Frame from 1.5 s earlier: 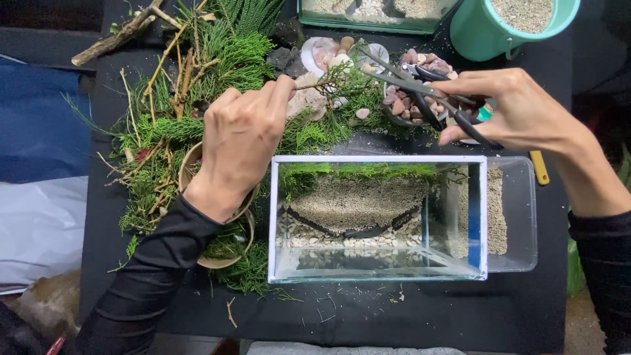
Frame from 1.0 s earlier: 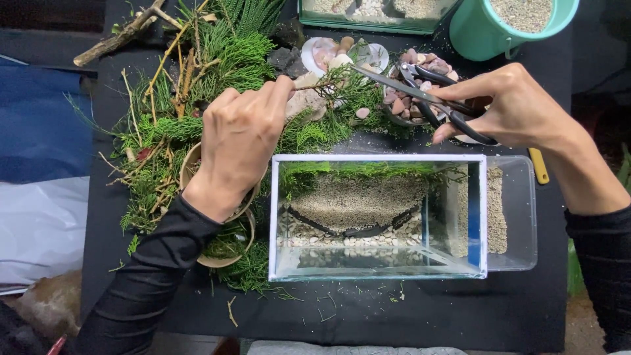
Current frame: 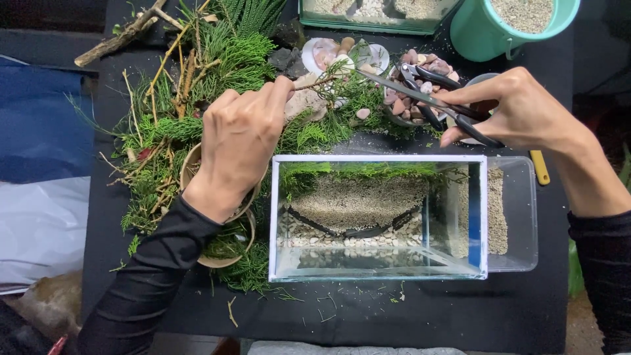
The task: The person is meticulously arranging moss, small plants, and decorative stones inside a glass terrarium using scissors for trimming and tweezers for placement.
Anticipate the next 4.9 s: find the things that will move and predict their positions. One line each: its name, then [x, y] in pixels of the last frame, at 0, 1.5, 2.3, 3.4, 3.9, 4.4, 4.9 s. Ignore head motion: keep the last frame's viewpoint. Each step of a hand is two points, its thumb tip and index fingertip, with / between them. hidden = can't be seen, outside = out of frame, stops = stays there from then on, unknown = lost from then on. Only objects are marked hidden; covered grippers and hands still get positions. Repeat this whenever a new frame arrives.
black-handled scissors: [432, 101] [366, 93] [304, 89] [308, 99] stops
bushy conifer sprig: [333, 79] [325, 74] [345, 61] [391, 101] [391, 101] [392, 102] [409, 122]
metal tweezers: hidden hidden hidden hidden [474, 120] [467, 141] [454, 175]
left hand: [290, 95]/[280, 98] [286, 89]/[270, 105] [304, 91]/[293, 98] [345, 117]/[333, 123] [347, 119]/[343, 122] [351, 124]/[348, 125] [352, 128]/[347, 130]
right hand: [447, 148]/[435, 102] [370, 116]/[366, 70] [333, 121]/[319, 91] [413, 115]/[399, 56] [473, 132]/[483, 121] [507, 143]/[508, 121] [441, 186]/[442, 168]

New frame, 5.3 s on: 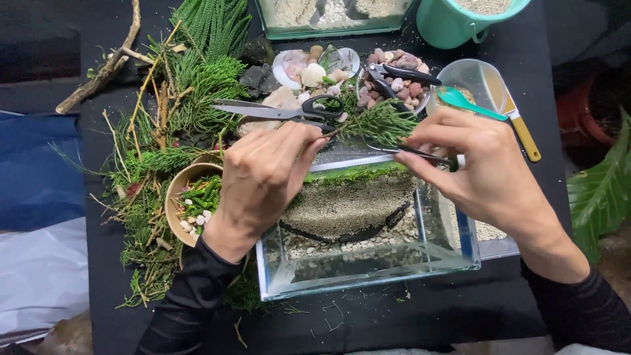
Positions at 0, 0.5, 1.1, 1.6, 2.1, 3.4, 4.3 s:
bushy conifer sprig: [375, 124] [377, 126] [383, 133] [368, 203] [340, 193] [324, 196] [325, 196]
left hand: [321, 137]/[317, 142] [322, 139]/[315, 147] [340, 154]/[326, 133] [336, 166]/[319, 144] [331, 204]/[318, 178] [323, 218]/[305, 204] [325, 220]/[317, 200]
right hand: [397, 159]/[405, 147] [386, 157]/[410, 158] [404, 158]/[411, 153] [395, 213]/[411, 216] [357, 205]/[371, 207] [347, 201]/[356, 205] [352, 200]/[352, 206]

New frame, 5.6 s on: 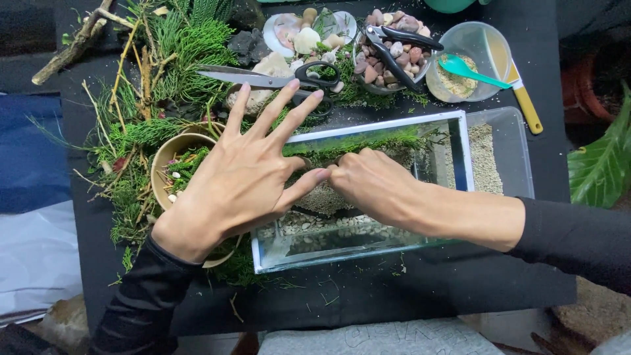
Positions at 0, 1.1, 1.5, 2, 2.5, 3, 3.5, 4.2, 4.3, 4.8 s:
left hand: [327, 179]/[304, 172] [324, 176]/[308, 167] [328, 181]/[305, 184] [325, 181]/[307, 182] [323, 179]/[306, 178] [324, 178]/[306, 175] [321, 178]/[309, 171] [318, 175]/[288, 184] [317, 175]/[281, 188] [315, 177]/[275, 193]
right hand: [351, 173]/[353, 184] [365, 180]/[344, 176] [369, 182]/[354, 179] [370, 179]/[354, 178] [362, 179]/[361, 184] [362, 175]/[355, 183] [359, 177]/[350, 179] [356, 178]/[348, 180] [355, 178]/[348, 182] [362, 180]/[355, 188]

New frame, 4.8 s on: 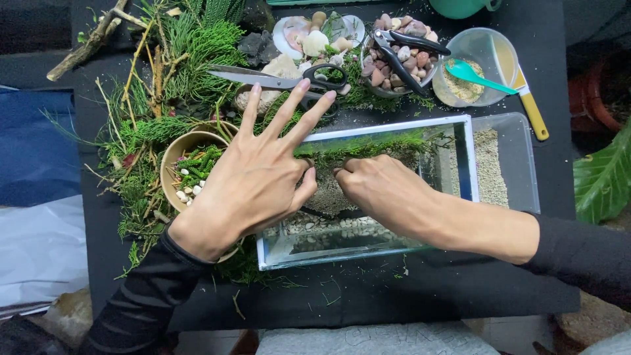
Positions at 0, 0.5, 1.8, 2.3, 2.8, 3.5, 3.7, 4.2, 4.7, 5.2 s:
metal tweezers: hidden hidden [405, 178] [495, 63] [503, 65] [424, 186] [401, 186] [391, 177] [398, 173] [397, 176]
left hand: [320, 177]/[281, 191] [320, 174]/[283, 191] [317, 173]/[282, 191] [320, 174]/[291, 183] [314, 164]/[316, 133] [213, 132]/[209, 104] [184, 134]/[179, 108] [128, 142]/[120, 114] [130, 186]/[107, 202] [119, 180]/[113, 180]
right hand: [366, 181]/[359, 189] [359, 188]/[359, 194] [409, 195]/[392, 172] [499, 67]/[497, 57] [506, 71]/[501, 56] [436, 199]/[427, 181] [418, 200]/[403, 179] [403, 191]/[395, 172] [408, 188]/[403, 167] [406, 190]/[401, 169]

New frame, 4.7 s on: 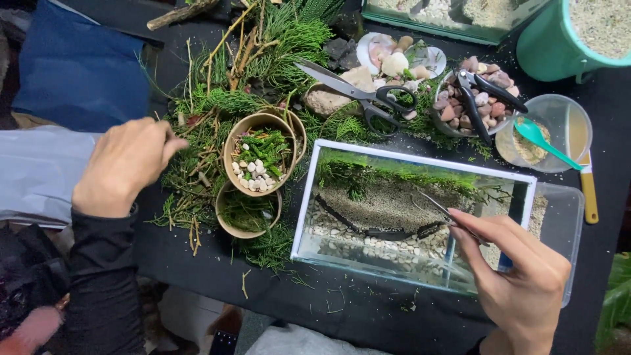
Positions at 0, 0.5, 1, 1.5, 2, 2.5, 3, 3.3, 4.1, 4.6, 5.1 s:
metal tweezers: [447, 213] [445, 216] [444, 212] [461, 188] [467, 191] [473, 186] [490, 191] [493, 183] [469, 178] [414, 82] [469, 82]
small thin conifer sprig: hidden hidden hidden hidden hidden hidden hidden hidden [264, 80] [327, 90] [402, 101]
left hand: [188, 145]/[163, 153] [182, 138]/[175, 135] [202, 109]/[174, 124] [225, 93]/[207, 82] [229, 97]/[221, 75] [227, 105]/[229, 81] [209, 126]/[208, 106] [216, 124]/[219, 91] [250, 89]/[250, 68] [334, 92]/[362, 76] [375, 113]/[391, 62]
right hand: [453, 230]/[454, 210] [450, 232]/[452, 211] [450, 229]/[450, 214] [458, 213]/[469, 164] [460, 211]/[468, 165] [466, 209]/[467, 182] [477, 208]/[489, 190] [481, 199]/[487, 185] [425, 168]/[420, 155] [372, 123]/[381, 92] [405, 105]/[406, 98]

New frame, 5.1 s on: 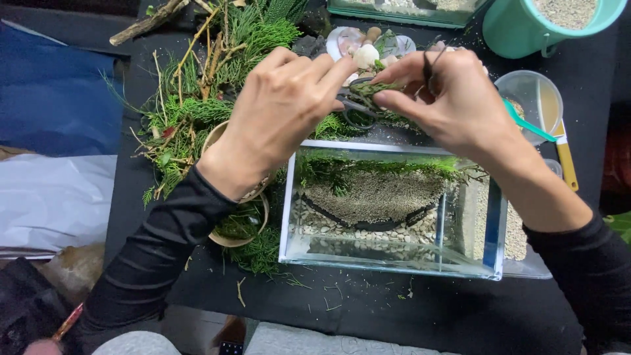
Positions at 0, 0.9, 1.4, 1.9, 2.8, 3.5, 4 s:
metal tweezers: [431, 67] [527, 53] [463, 70] [456, 69] [468, 55] [457, 64] [442, 67]
small thin conifer sprig: [370, 93] [391, 91] [391, 84] [389, 90] [383, 95] [366, 80] [357, 80]
left hand: [345, 107]/[353, 55] [358, 90]/[346, 101] [356, 88]/[348, 94] [350, 88]/[347, 96] [344, 81]/[341, 93] [339, 66]/[321, 83] [331, 73]/[326, 69]
right hand: [373, 96]/[373, 89] [484, 73]/[496, 43] [465, 87]/[467, 63] [454, 78]/[454, 58] [478, 71]/[474, 56] [447, 64]/[451, 47] [376, 108]/[389, 108]

